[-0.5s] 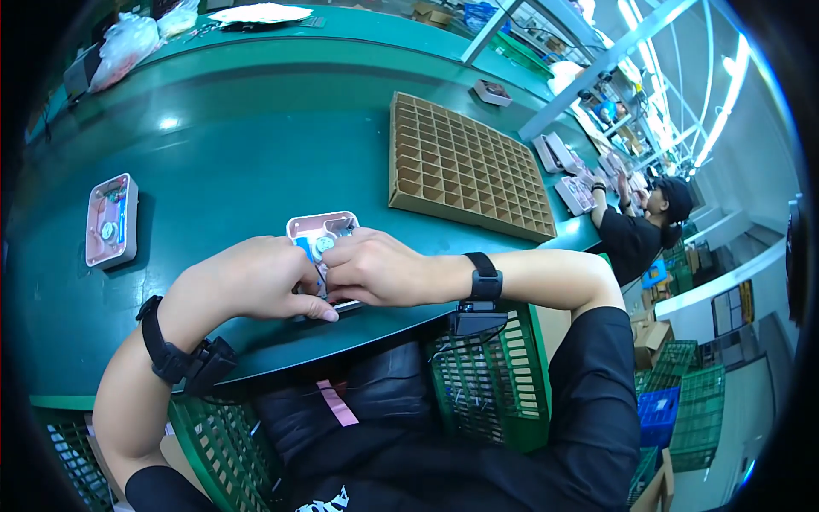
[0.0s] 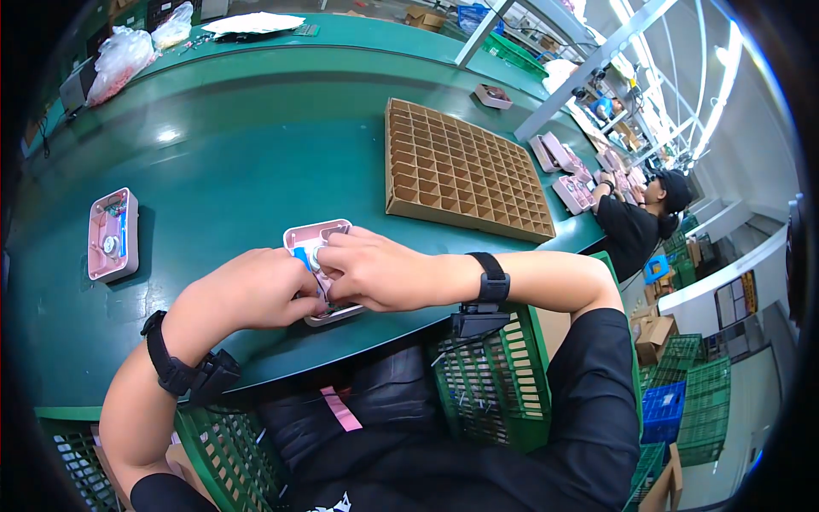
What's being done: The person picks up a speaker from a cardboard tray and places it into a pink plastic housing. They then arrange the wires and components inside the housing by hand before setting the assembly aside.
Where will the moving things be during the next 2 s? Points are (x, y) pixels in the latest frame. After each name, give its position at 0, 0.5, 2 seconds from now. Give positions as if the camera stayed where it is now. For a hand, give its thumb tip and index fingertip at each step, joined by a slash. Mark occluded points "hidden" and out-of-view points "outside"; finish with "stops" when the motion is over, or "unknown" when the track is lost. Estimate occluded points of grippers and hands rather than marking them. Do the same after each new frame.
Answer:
pink plastic housing with speaker and wires: (325, 270) (315, 269) (318, 88)
left hand: (318, 314)/(309, 313) (296, 308)/(288, 303) (142, 211)/(122, 185)
right hand: (338, 299)/(338, 295) (306, 299)/(308, 290) (408, 139)/(412, 131)

